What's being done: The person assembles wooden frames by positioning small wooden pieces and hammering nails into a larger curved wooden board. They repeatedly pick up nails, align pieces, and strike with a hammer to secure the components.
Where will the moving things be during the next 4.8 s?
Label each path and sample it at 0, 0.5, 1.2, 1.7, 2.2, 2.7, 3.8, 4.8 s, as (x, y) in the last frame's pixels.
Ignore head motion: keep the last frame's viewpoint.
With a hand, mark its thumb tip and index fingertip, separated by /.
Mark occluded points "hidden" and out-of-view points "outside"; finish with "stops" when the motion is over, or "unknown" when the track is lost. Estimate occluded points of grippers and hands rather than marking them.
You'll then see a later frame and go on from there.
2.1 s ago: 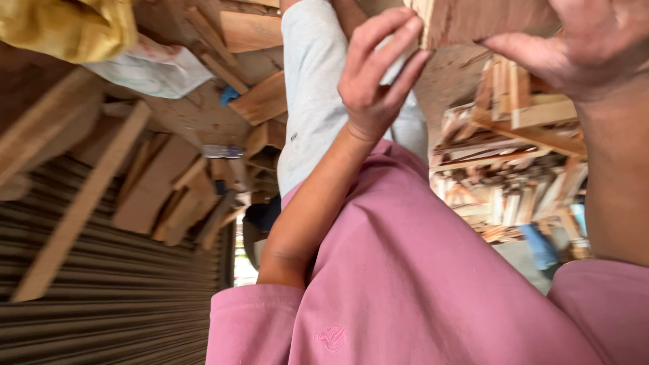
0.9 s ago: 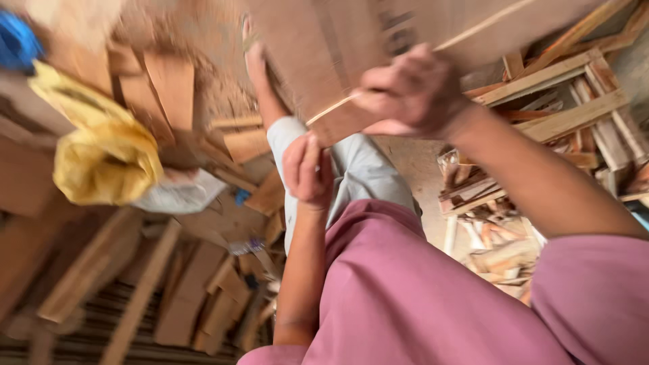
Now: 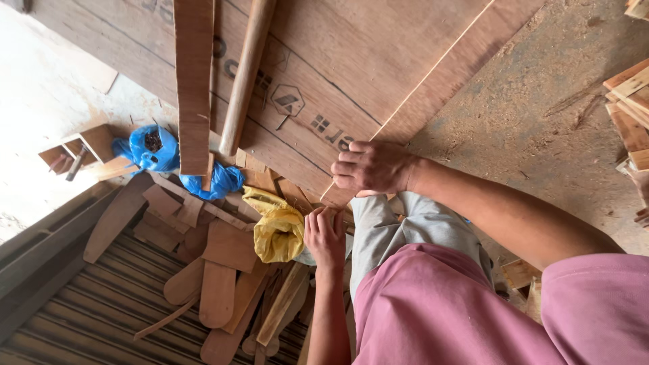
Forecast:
long straight plywood strip: (461, 63) (472, 48) (474, 47) (475, 52) (469, 55) (452, 65) (452, 68) (443, 65)
left hand: (340, 209)/(333, 210) (339, 211)/(331, 212) (340, 210)/(331, 211) (340, 209)/(332, 211) (338, 212)/(330, 213) (341, 204)/(329, 201) (344, 204)/(320, 190) (346, 209)/(326, 191)
right hand: (346, 182)/(342, 177) (356, 198)/(343, 180) (352, 194)/(342, 178) (353, 191)/(342, 178) (359, 199)/(344, 182) (364, 200)/(345, 176) (354, 201)/(361, 174) (363, 144)/(410, 130)

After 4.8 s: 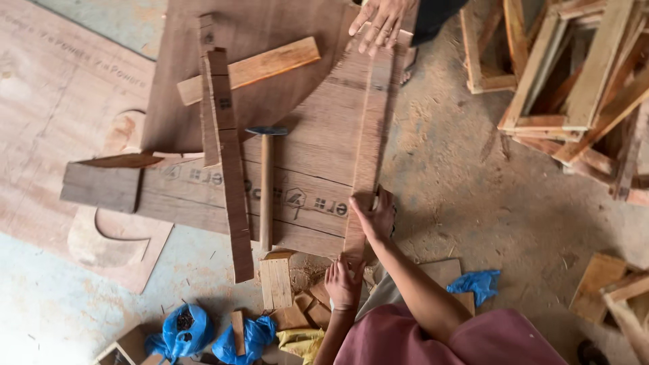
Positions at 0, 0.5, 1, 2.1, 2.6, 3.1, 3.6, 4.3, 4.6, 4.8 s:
long straight plywood strip: (370, 142) (377, 139) (379, 141) (397, 158) (442, 177) (450, 202) (439, 198) (427, 193) (418, 190) (423, 189)
hammer with wooden handle: (267, 182) (267, 182) (267, 182) (310, 229) (309, 249) (314, 269) stops
left hand: (365, 260)/(343, 252) (364, 263)/(342, 251) (260, 253)/(223, 259) (329, 290)/(318, 290) (323, 296)/(315, 297) (324, 316)/(315, 316) (321, 312)/(312, 312) stops
right hand: (350, 201)/(375, 184) (354, 200)/(378, 184) (357, 197)/(382, 181) (377, 220)/(396, 204) (417, 232)/(435, 222) (426, 234)/(448, 225) (415, 236)/(447, 228) (404, 231)/(429, 220) (397, 229)/(412, 220) (398, 225)/(411, 219)

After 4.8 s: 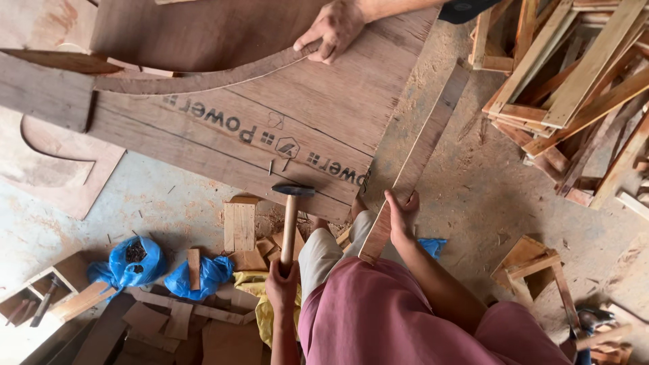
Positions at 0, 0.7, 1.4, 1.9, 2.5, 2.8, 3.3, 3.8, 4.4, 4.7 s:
long straight plywood strip: (419, 160) (411, 144) (404, 123) (396, 115) (396, 111) (397, 109) (394, 115) (395, 116) (405, 110) (408, 107)
hammer with wooden handle: (290, 223) (285, 220) (289, 206) (279, 198) (281, 192) (281, 191) (280, 188) (280, 191) (283, 197) (284, 198)
left hand: (296, 264)/(286, 263) (286, 249)/(274, 245) (293, 229)/(281, 225) (284, 222)/(273, 214) (285, 218)/(276, 209) (285, 219)/(276, 210) (286, 216)/(277, 206) (285, 217)/(276, 206) (285, 220)/(276, 213) (284, 219)/(273, 212)
right hand: (387, 192)/(399, 188) (374, 178)/(388, 171) (366, 163)/(378, 165) (362, 157)/(376, 158) (364, 155)/(376, 154) (364, 155)/(375, 154) (365, 155)/(377, 154) (363, 153)/(378, 152) (361, 155)/(378, 154) (358, 160)/(378, 159)

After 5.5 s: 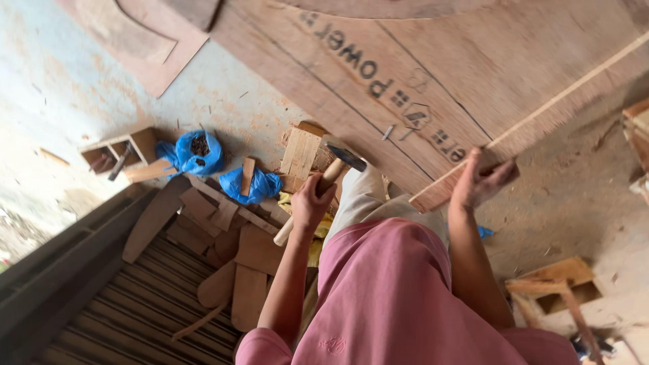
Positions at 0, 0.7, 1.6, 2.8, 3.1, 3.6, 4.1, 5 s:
long straight plywood strip: (548, 117) (535, 126) stops
hammer with wooden handle: (330, 176) (324, 177) (377, 154) (379, 186) (308, 174) (139, 8) outside outside
small metal nail: hidden hidden (424, 166) (419, 183) (448, 156) (332, 24) outside hidden
left hand: (334, 186)/(323, 177) (331, 186)/(319, 179) (406, 178)/(393, 158) (403, 196)/(394, 189) (322, 181)/(319, 179) (171, 39)/(151, 15) outside outside
right hand: (474, 151)/(513, 150) (528, 182)/(542, 172) (439, 167)/(456, 150) (426, 183)/(429, 167) (456, 149)/(461, 147) (338, 23)/(326, 7) (256, 8)/outside (257, 3)/outside

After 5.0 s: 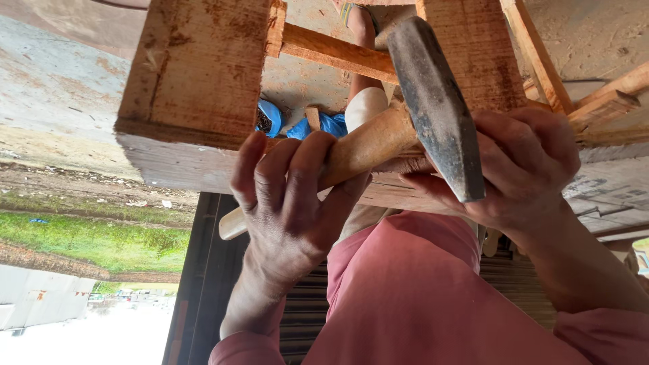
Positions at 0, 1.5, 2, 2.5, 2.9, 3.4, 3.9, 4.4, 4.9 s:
hammer with wooden handle: (370, 144) (379, 148) (373, 143) (359, 140) (374, 115) (352, 221) (504, 202) (547, 200) (573, 211)
left hand: (354, 174)/(359, 164) (356, 162)/(340, 156) (359, 163)/(352, 157) (365, 179)/(352, 164) (374, 182)/(380, 146) (358, 230)/(372, 229) (485, 213)/(510, 195) (527, 207)/(559, 196) (549, 216)/(585, 210)
right hand: (400, 174)/(432, 127) (508, 182)/(536, 141) (505, 181)/(534, 141) (478, 175)/(509, 150) (516, 186)/(567, 147) (611, 245)/(632, 257) outside outside outside

